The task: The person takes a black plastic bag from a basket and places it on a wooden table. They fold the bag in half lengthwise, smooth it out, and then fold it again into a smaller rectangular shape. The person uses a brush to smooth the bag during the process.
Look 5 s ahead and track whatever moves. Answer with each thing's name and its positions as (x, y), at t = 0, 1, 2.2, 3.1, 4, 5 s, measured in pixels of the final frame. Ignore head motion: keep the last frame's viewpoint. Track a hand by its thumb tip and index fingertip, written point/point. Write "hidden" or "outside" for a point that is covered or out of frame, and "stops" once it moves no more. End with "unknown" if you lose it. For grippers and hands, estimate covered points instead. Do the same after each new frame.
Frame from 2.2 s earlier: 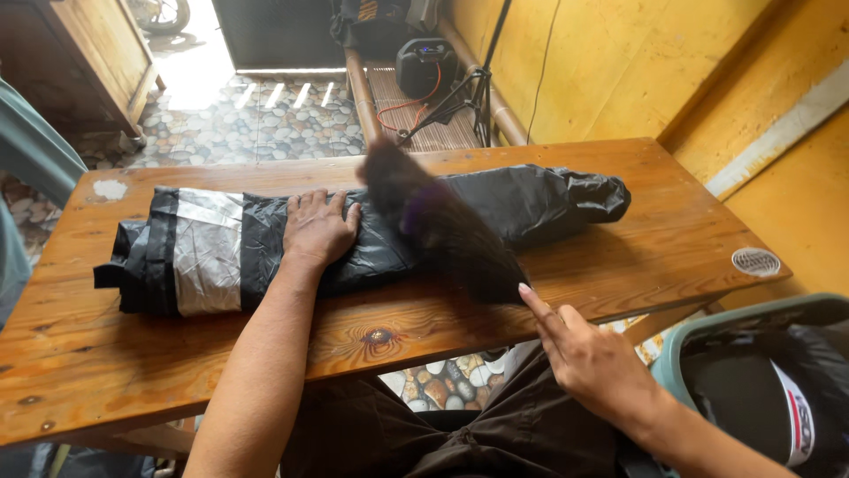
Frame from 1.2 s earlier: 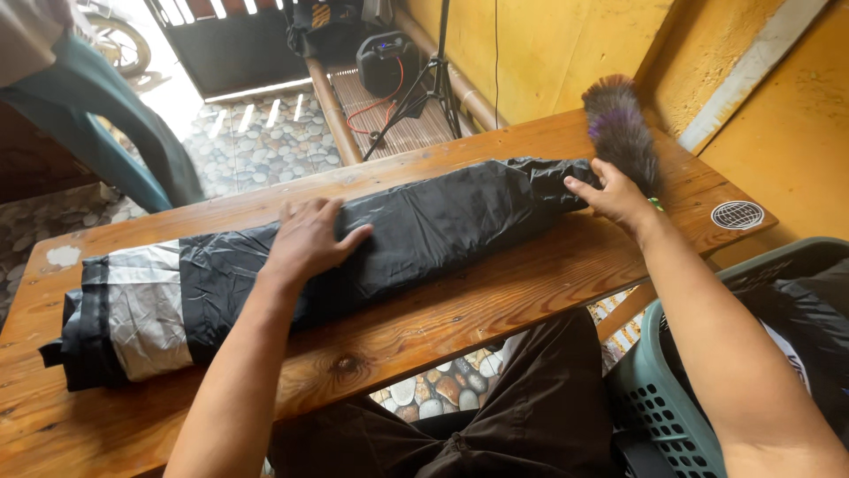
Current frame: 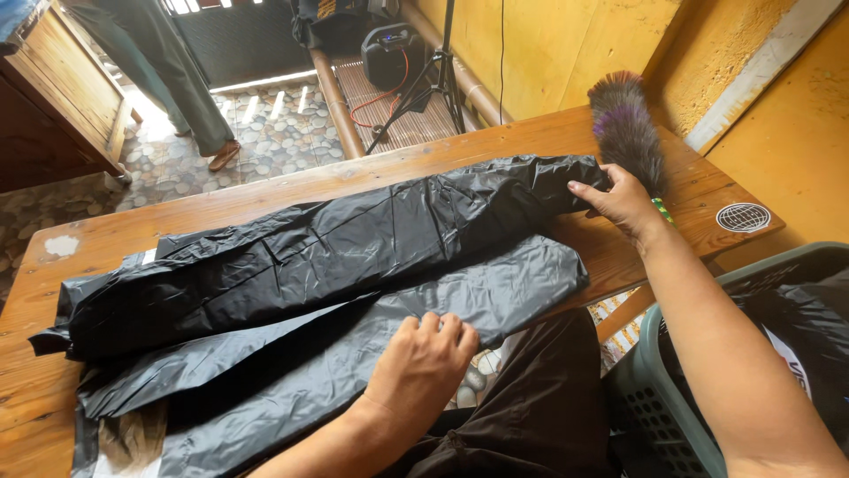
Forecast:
black plastic bag with silver stripe: (332, 285) (339, 284) (327, 294) (327, 284) (347, 278) (344, 267)
left hand: (449, 344)/(458, 332) (317, 257)/(274, 199) (310, 418)/(344, 368) (274, 408)/(300, 362) (260, 379)/(288, 333) (229, 410)/(229, 350)
right hand: (570, 183)/(582, 176) (504, 202)/(519, 158) (541, 354)/(492, 299) (456, 206)/(440, 174) (492, 304)/(450, 289) (539, 288)/(484, 258)

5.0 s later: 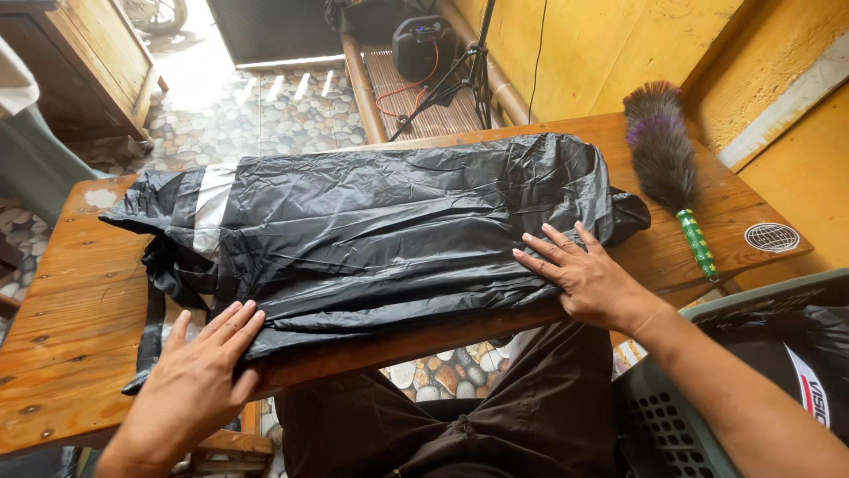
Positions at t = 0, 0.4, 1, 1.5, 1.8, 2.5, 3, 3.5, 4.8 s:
black plastic bag with silver stripe: (378, 246) (378, 235) (371, 242) (371, 239) (371, 235) (365, 234) (371, 236) (367, 235) (360, 235)
left hand: (256, 372)/(260, 315) (400, 258)/(393, 214) (561, 204)/(541, 177) (568, 219)/(541, 183) (595, 240)/(564, 190) (541, 208)/(542, 188) (538, 191)/(538, 181) (549, 185)/(546, 159) (552, 244)/(558, 201)
right hand: (565, 287)/(514, 252) (641, 171)/(636, 202) (668, 154)/(618, 163) (649, 114)/(577, 127) (633, 103)/(601, 150) (668, 128)/(627, 137) (617, 155)/(588, 118) (589, 152)/(597, 159) (611, 183)/(577, 196)

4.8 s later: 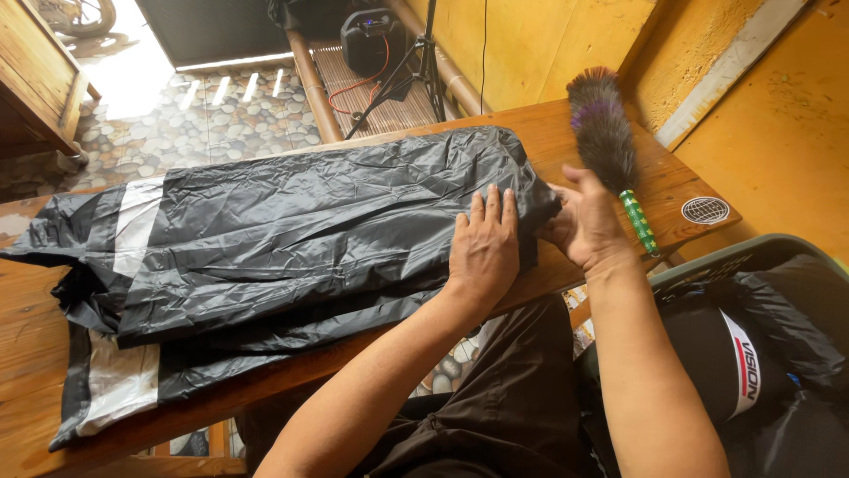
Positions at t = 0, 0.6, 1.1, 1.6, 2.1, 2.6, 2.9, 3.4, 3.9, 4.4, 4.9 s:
black plastic bag with silver stripe: (312, 242) (312, 236) (314, 237) (311, 237) (310, 240) (311, 242) (312, 242) (327, 249) (328, 253) (337, 249) (316, 255)
left hand: (506, 235)/(508, 192) (521, 253)/(514, 209) (544, 268)/(514, 216) (534, 271)/(513, 217) (533, 262)/(514, 218) (515, 274)/(485, 232) (373, 283)/(332, 243) (267, 275)/(220, 238) (237, 290)/(189, 249) (18, 315)/(4, 288) (301, 400)/(279, 310)
right hand: (556, 172)/(527, 186) (514, 168)/(508, 178) (503, 178)/(505, 174) (496, 168)/(501, 183) (495, 190)/(508, 181) (470, 179)/(473, 157) (470, 184)/(473, 165) stops

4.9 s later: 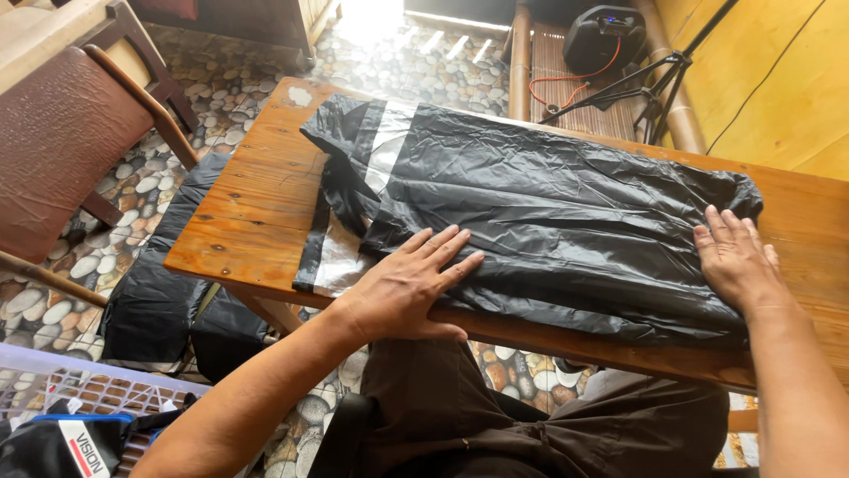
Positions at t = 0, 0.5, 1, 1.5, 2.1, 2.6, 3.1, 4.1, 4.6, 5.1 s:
black plastic bag with silver stripe: (517, 223) (519, 222) (523, 217) (527, 216) (528, 233) (530, 246) (540, 231) (523, 227) (537, 225) (535, 220)
left hand: (465, 341)/(482, 255) (463, 311)/(479, 253) (443, 270)/(476, 243) (444, 258)/(467, 248) (405, 238)/(421, 227) (421, 201)/(421, 241) (391, 136)/(413, 204) (564, 215)/(509, 187) (543, 202)/(502, 194) (542, 194)/(496, 178)
right hand: (699, 227)/(709, 209) (704, 226)/(718, 213) (708, 228)/(736, 197) (637, 328)/(598, 256) (705, 322)/(613, 279) (663, 284)/(636, 281) (668, 239)/(657, 232) (639, 214)/(642, 222) (698, 219)/(686, 198) (808, 254)/(775, 209)

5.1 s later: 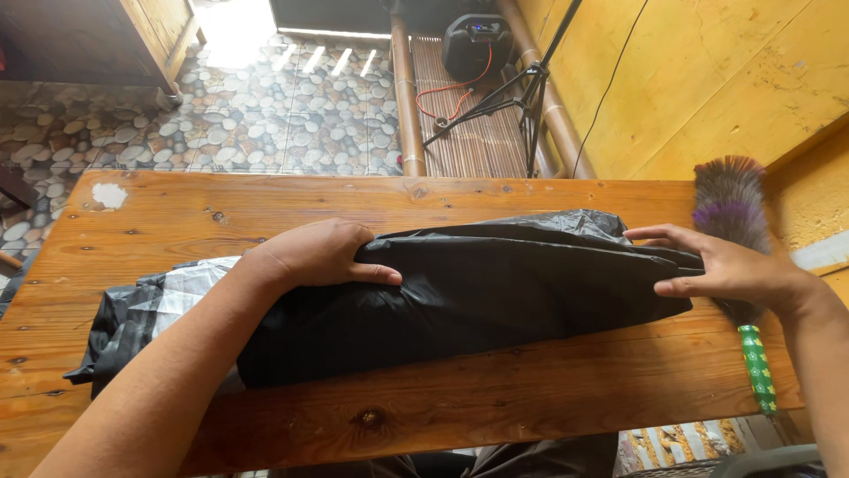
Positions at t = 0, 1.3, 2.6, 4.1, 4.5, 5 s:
black plastic bag with silver stripe: (405, 303) (386, 306) (394, 311) (392, 309) (395, 308) (405, 305)
left hand: (400, 283)/(354, 265) (384, 250)/(354, 250) (383, 247)/(366, 251) (378, 239)/(365, 247) (463, 276)/(440, 232) (462, 290)/(442, 241)
right hand: (655, 291)/(625, 241) (608, 227)/(614, 244) (600, 257)/(611, 264) (556, 276)/(552, 250) (555, 275)/(551, 249) (563, 272)/(557, 247)

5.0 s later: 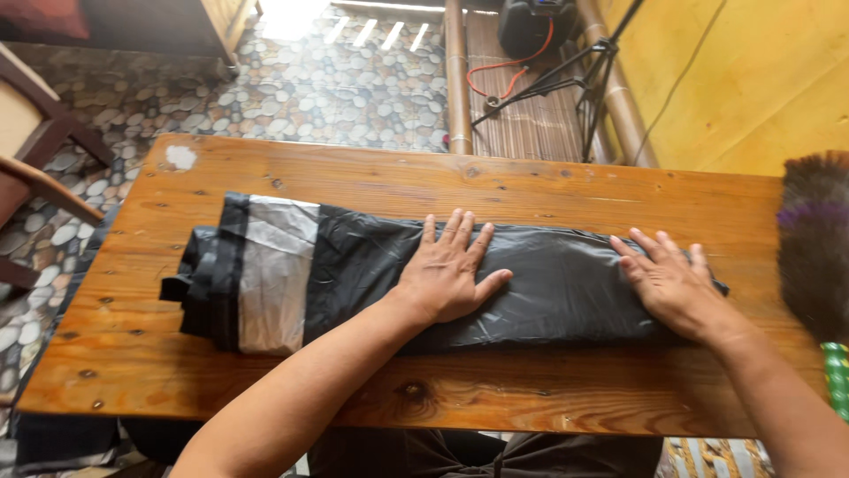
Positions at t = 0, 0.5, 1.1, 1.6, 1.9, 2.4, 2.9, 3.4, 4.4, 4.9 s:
black plastic bag with silver stripe: (448, 285) (460, 283) (456, 276) (465, 266) (460, 258) (451, 260) (445, 261) stops
left hand: (509, 275)/(491, 224) (462, 256)/(427, 209) (341, 221)/(332, 220) (353, 199)/(334, 198) (386, 200)/(375, 193) (476, 202)/(441, 200) (474, 198)/(439, 200) (466, 200)/(441, 205) stops
right hand: (619, 266)/(613, 239) (562, 285)/(562, 240) (562, 283)/(563, 239) (564, 269)/(567, 226) (573, 249)/(566, 223) (608, 223)/(605, 204) (618, 215)/(637, 224) (619, 214)/(636, 227) (647, 213)/(651, 205) (572, 218)/(588, 186)

